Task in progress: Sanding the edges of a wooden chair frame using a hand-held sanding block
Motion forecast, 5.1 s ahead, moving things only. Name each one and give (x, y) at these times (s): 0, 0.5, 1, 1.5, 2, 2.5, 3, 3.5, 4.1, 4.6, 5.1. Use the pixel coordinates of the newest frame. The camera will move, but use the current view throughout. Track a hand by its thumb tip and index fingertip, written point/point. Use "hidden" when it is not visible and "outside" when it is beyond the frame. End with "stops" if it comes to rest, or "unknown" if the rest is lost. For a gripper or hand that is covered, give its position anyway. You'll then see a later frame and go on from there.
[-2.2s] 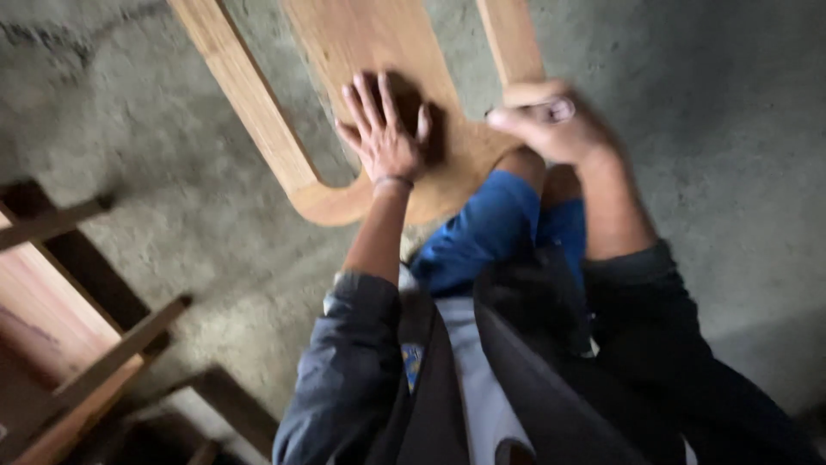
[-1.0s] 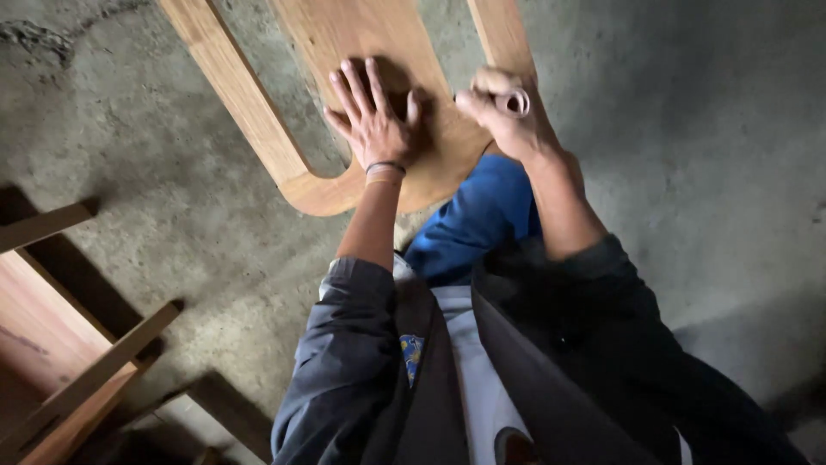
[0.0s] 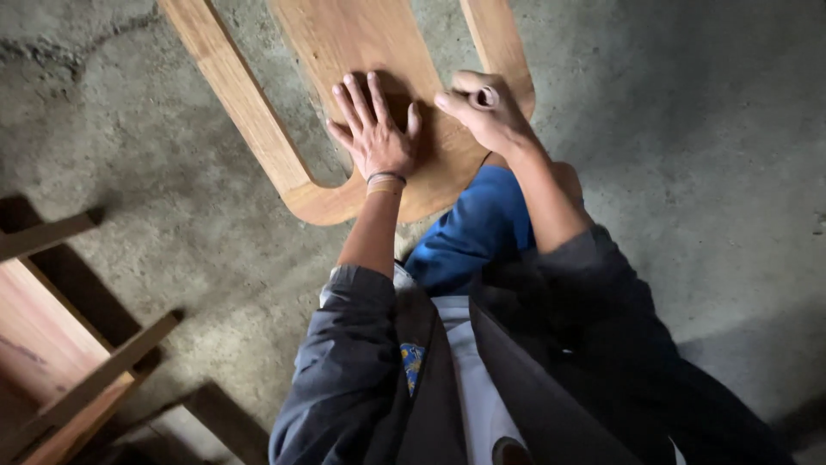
rolled sandpaper sanding stick: (481, 98) (505, 100) (507, 101) (495, 86) (538, 86) (527, 74) (515, 87) (521, 87) (544, 70) (513, 87) (489, 99)
right hand: (438, 96)/(480, 104) (463, 86)/(484, 109) (471, 90)/(488, 115) (457, 93)/(491, 99) (487, 97)/(522, 115) (485, 83)/(528, 89) (477, 93)/(515, 95) (480, 98)/(524, 95) (491, 79)/(525, 95) (474, 93)/(510, 102) (454, 108)/(490, 104)

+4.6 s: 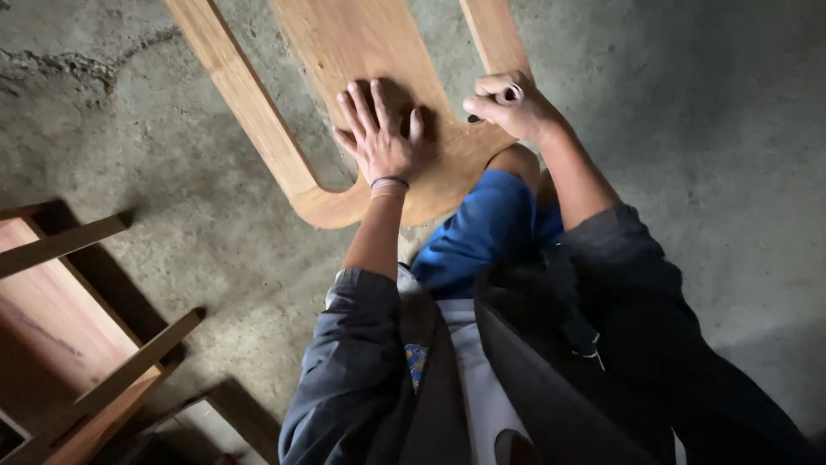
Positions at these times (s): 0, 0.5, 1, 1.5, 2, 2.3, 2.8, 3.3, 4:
rolled sandpaper sanding stick: (506, 96) (482, 108) (503, 122) (487, 97) (480, 96) (479, 92) (502, 95) (509, 103) (524, 109)
right hand: (468, 102)/(504, 110) (449, 117)/(483, 113) (455, 126)/(499, 128) (445, 92)/(470, 111) (438, 92)/(465, 110) (442, 92)/(471, 102) (456, 91)/(484, 110) (461, 103)/(499, 124) (474, 121)/(521, 119)

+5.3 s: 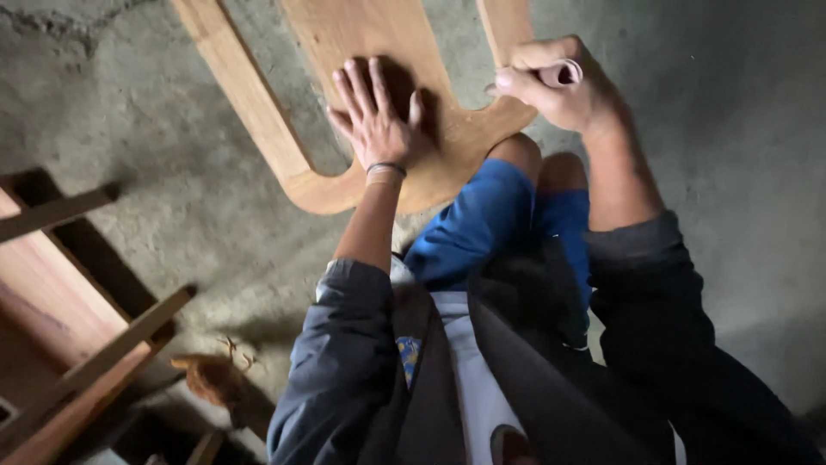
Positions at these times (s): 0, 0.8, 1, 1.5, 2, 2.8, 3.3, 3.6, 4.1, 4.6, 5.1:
rolled sandpaper sanding stick: (552, 76) (544, 74) (499, 80) (509, 71) (528, 61) (538, 73) (533, 67) (530, 77) (544, 69) (510, 74) (514, 89)
right hand: (496, 77)/(541, 99) (491, 79)/(525, 99) (465, 81)/(502, 86) (473, 71)/(495, 92) (480, 66)/(505, 88) (484, 72)/(505, 97) (483, 63)/(511, 88) (481, 77)/(498, 99) (495, 61)/(519, 85) (473, 72)/(499, 92) (478, 81)/(499, 103)

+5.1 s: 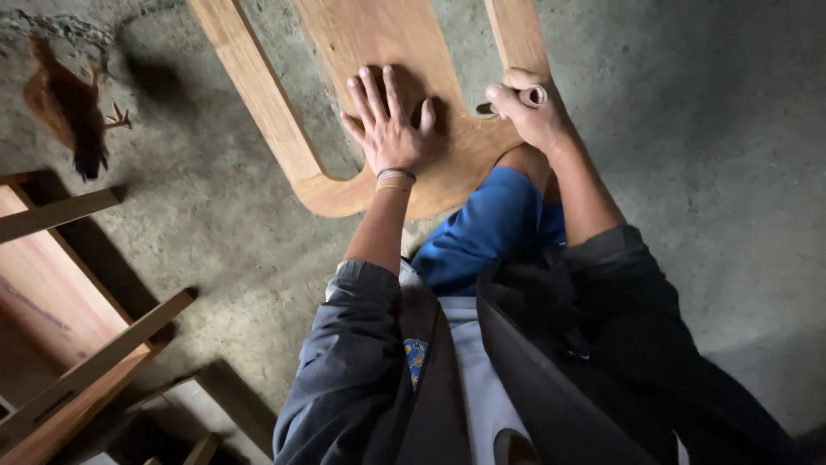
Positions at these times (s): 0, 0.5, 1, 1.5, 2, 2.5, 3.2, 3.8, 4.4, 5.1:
rolled sandpaper sanding stick: (527, 98) (531, 117) (506, 123) (500, 93) (518, 103) (515, 102) (546, 92) (526, 82) (555, 96) (723, 81)
left hand: (430, 106)/(385, 69) (429, 106)/(384, 70) (430, 104)/(383, 70) (428, 104)/(385, 69) (428, 106)/(383, 70) (429, 104)/(384, 69) (429, 102)/(383, 68) (429, 107)/(384, 69) (431, 106)/(390, 70) (525, 131)/(510, 106)
right hand: (491, 90)/(512, 111) (485, 105)/(523, 123) (462, 107)/(499, 125) (464, 79)/(493, 103) (473, 87)/(500, 118) (477, 91)/(503, 123) (498, 98)/(542, 110) (489, 81)/(510, 104) (504, 100)/(525, 119) (752, 56)/(756, 77)

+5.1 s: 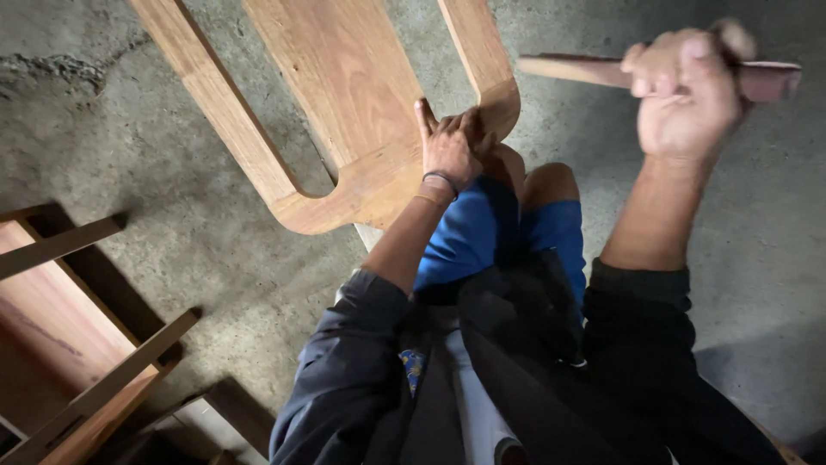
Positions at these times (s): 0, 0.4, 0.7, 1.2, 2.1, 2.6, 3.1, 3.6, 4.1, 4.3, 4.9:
rolled sandpaper sanding stick: (665, 75) (615, 71) (631, 69) (519, 98) (486, 108) (490, 125) (490, 129) (457, 141) (456, 109) (458, 124) (457, 103)
left hand: (493, 135)/(477, 111) (492, 136)/(480, 129) (502, 144)/(495, 95) (385, 125)/(342, 95) (371, 133)/(334, 106) (305, 188)/(245, 172) (291, 195)/(240, 185) (298, 191)/(249, 186) (389, 126)/(328, 107) (383, 116)/(332, 98) (383, 117)/(335, 96)
right hand: (689, 48)/(697, 69) (627, 34)/(644, 65) (644, 41)/(663, 64) (500, 80)/(516, 111) (448, 92)/(462, 119) (453, 107)/(465, 132) (456, 105)/(477, 135) (425, 125)/(443, 146) (430, 85)/(448, 112) (426, 100)/(455, 126) (425, 73)/(458, 106)

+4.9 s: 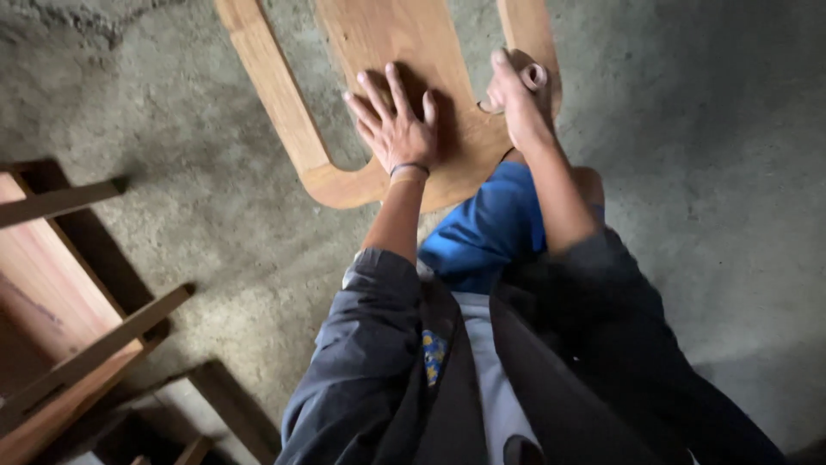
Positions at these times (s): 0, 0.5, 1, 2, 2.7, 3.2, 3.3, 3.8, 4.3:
rolled sandpaper sanding stick: (523, 83) (522, 104) (515, 100) (527, 104) (547, 97) (540, 105) (524, 101) (537, 105) (551, 95)
right hand: (497, 50)/(522, 87) (496, 73)/(508, 109) (488, 75)/(502, 111) (504, 69)/(510, 112) (514, 68)/(527, 108) (501, 88)/(529, 120) (492, 89)/(511, 115) (499, 102)/(539, 114) (506, 89)/(557, 105)

